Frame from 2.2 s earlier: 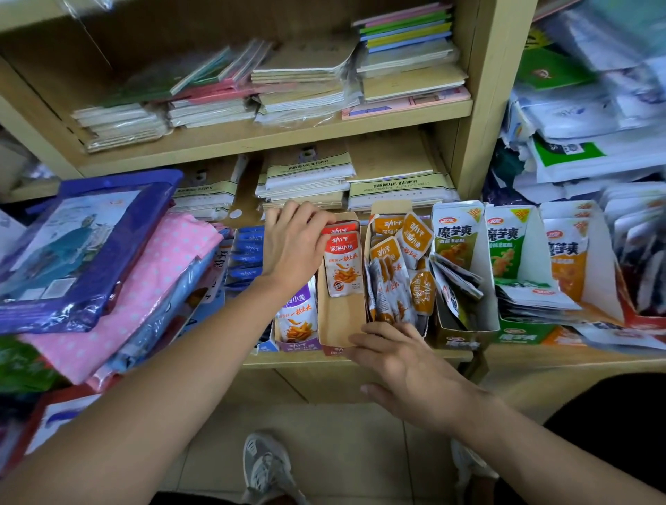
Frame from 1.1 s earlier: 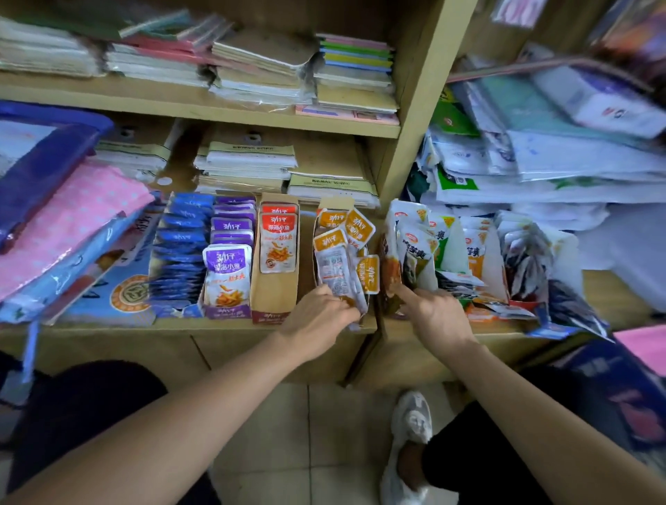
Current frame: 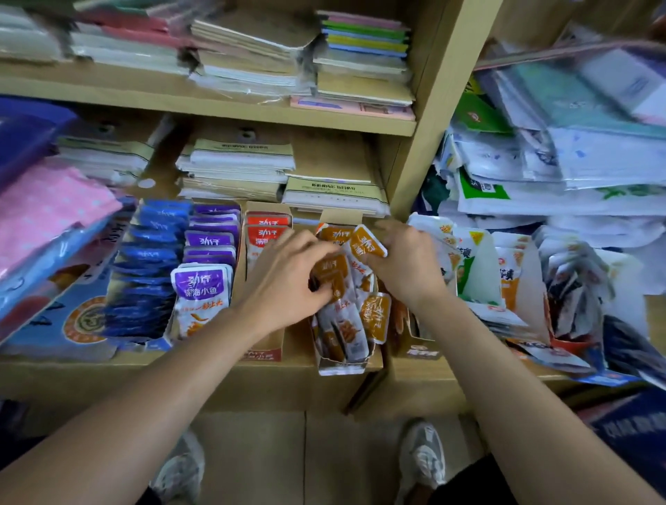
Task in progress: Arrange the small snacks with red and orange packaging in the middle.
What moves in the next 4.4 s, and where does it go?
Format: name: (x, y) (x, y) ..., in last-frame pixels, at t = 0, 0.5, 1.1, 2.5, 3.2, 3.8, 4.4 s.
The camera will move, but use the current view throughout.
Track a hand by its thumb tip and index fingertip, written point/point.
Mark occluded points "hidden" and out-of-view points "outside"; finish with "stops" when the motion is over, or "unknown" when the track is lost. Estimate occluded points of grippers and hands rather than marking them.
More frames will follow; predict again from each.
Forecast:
orange and white snack packet: (365, 250) (380, 204) (408, 205) hidden hidden hidden hidden
orange and white snack packet: (373, 317) (373, 317) (373, 317) (373, 317) (369, 280) (358, 275) hidden
left hand: (335, 282)/(340, 247) (340, 267)/(329, 272) (361, 276)/(354, 240) (336, 274)/(339, 265) (354, 308)/(343, 303) (329, 274)/(331, 270) (335, 255)/(339, 257)
right hand: (364, 252)/(371, 235) (401, 206)/(404, 204) (412, 213)/(411, 211) (365, 285)/(357, 275) (375, 268)/(364, 268) (340, 282)/(342, 264) (364, 287)/(360, 271)

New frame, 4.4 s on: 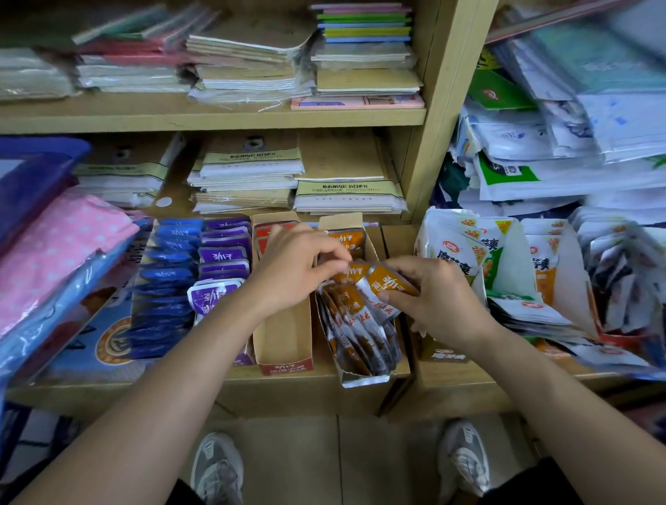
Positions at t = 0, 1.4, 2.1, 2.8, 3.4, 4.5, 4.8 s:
orange and white snack packet: (383, 292) (388, 290) (378, 311) (383, 313) (382, 315) (360, 329) (354, 328)
bunch of orange snack packets: (356, 328) (361, 335) (347, 334) (355, 348) (350, 288) (349, 302) (349, 306)
left hand: (349, 261)/(353, 262) (371, 290)/(365, 264) (340, 281)/(346, 265) (345, 358)/(371, 337) (336, 260)/(330, 262) (335, 307)/(331, 294) (339, 305)/(333, 288)
right hand: (381, 292)/(376, 275) (366, 309)/(367, 284) (371, 301)/(379, 281) (378, 302)/(387, 284) (383, 300)/(386, 277) (357, 333)/(365, 280) (350, 337)/(356, 286)

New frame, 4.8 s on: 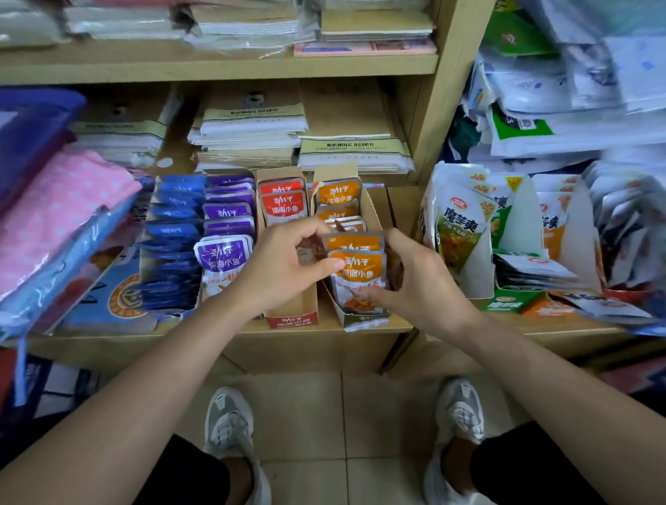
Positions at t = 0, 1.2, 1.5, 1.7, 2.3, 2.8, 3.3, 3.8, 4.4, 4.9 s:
bunch of orange snack packets: (355, 260) (359, 281) (358, 281) (361, 282) (370, 290) (373, 281) (366, 275) (361, 288) (363, 288) (363, 299)
orange and white snack packet: hidden hidden hidden hidden hidden (370, 285) (364, 275) (360, 272) (311, 233) (342, 241)
orange and white snack packet: hidden hidden hidden hidden hidden hidden hidden hidden (361, 288) (374, 227)
left hand: (344, 259)/(338, 243) (352, 292)/(335, 244) (357, 297)/(329, 240) (357, 297)/(335, 245) (341, 272)/(347, 269) (341, 275)/(349, 251) (342, 259)/(338, 238) (355, 260)/(344, 246) (284, 219)/(276, 224) (323, 235)/(311, 220)
right hand: (355, 290)/(362, 240) (361, 302)/(373, 253) (360, 301)/(371, 258) (347, 305)/(364, 252) (358, 309)/(370, 255) (372, 297)/(383, 248) (373, 275)/(376, 238) (371, 274)/(367, 227) (363, 279)/(368, 231) (395, 249)/(393, 234)

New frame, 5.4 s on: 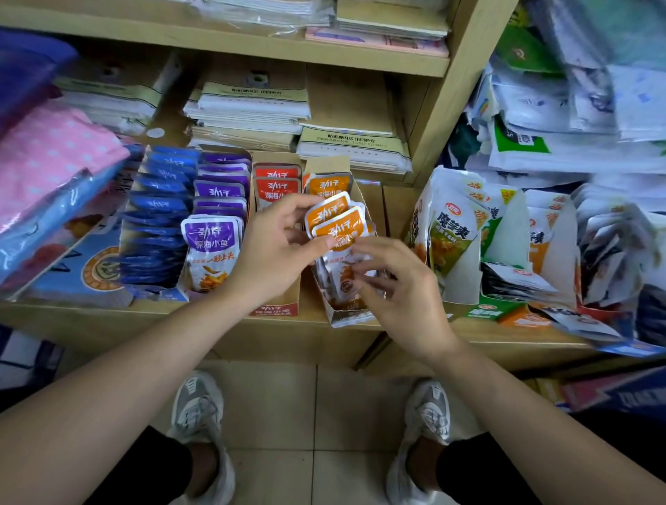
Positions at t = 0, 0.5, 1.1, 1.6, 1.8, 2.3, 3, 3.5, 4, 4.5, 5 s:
bunch of orange snack packets: (347, 286) (360, 288) (361, 304) (361, 287) (358, 288) (358, 285) (361, 284) (363, 296) (362, 294) (361, 287) (359, 286)
orange and white snack packet: hidden (340, 254) (343, 257) (345, 234) (351, 242) (361, 264) (362, 267) hidden hidden hidden hidden
left hand: (335, 240)/(324, 200) (350, 284)/(354, 273) (323, 236)/(316, 237) (312, 250)/(321, 215) (311, 246)/(322, 220) (353, 250)/(362, 231) (333, 270)/(346, 266) (328, 248)/(332, 240) (322, 236)/(329, 227) (336, 254)/(351, 245) (331, 237)/(341, 217)
right hand: (357, 280)/(353, 243) (370, 289)/(364, 261) (379, 306)/(379, 295) (374, 285)/(375, 257) (372, 287)/(372, 263) (377, 274)/(369, 269) (371, 283)/(381, 233) (372, 302)/(367, 284) (372, 304)/(392, 278) (372, 299)/(376, 272) (368, 298)/(364, 262)

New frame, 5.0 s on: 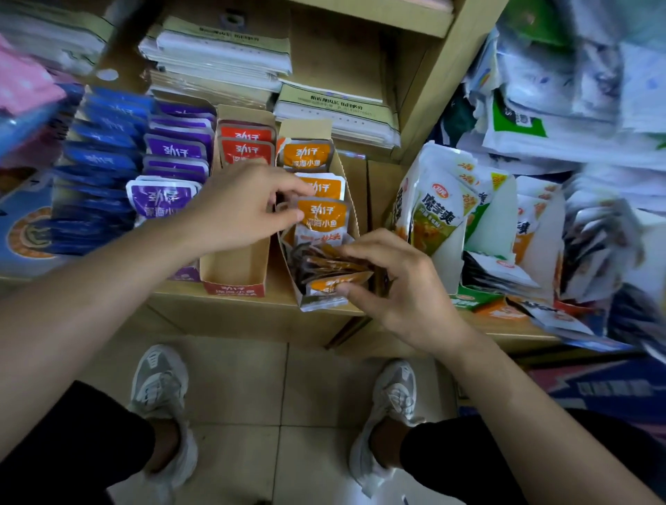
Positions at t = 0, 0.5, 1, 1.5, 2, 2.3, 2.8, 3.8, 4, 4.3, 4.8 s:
bunch of orange snack packets: (331, 271) (332, 273) (331, 272) (329, 267) (331, 269) (336, 275) (334, 288) (334, 287) (334, 285) (339, 291) (339, 291)
left hand: (304, 213)/(318, 191) (305, 197)/(318, 193) (317, 226)/(324, 206) (313, 209)/(326, 194) (299, 182)/(314, 187) (300, 204)/(310, 180) (307, 201)/(324, 199) (299, 214)/(316, 208) (313, 214)/(321, 181) (321, 229)/(318, 194) (319, 197)/(318, 190)
right hand: (340, 284)/(339, 244) (339, 290)/(368, 257) (340, 294)/(337, 248) (337, 286)/(338, 245) (324, 296)/(324, 227) (330, 309)/(328, 243) (331, 320)/(333, 241) (327, 322)/(324, 242) (325, 323)/(322, 239) (330, 332)/(327, 246) (333, 332)/(329, 246)

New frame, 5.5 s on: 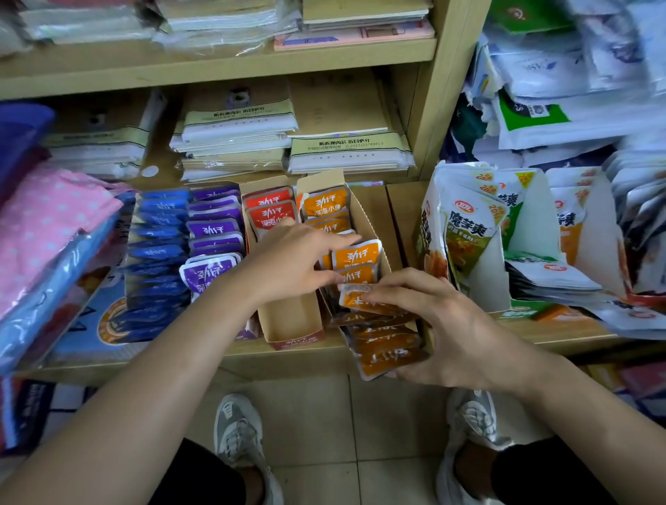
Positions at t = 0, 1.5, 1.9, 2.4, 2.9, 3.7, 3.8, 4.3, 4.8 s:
bunch of orange snack packets: (381, 335) (376, 323) (375, 324) (380, 329) (377, 323) (374, 320) (375, 321) (373, 322) (367, 307)
left hand: (350, 271)/(364, 228) (328, 241)/(340, 228) (330, 255)/(325, 245) (333, 213)/(339, 209) (343, 263)/(355, 259) (328, 246)/(326, 236) (329, 247)/(326, 242) (320, 228)/(329, 219) (313, 214)/(323, 211)
right hand: (385, 373)/(364, 294) (380, 374)/(354, 273) (382, 378)/(355, 276) (388, 380)/(360, 281) (384, 374)/(371, 284) (379, 372)/(362, 279) (379, 374)/(356, 276) (377, 371)/(351, 275) (366, 348)/(351, 266)

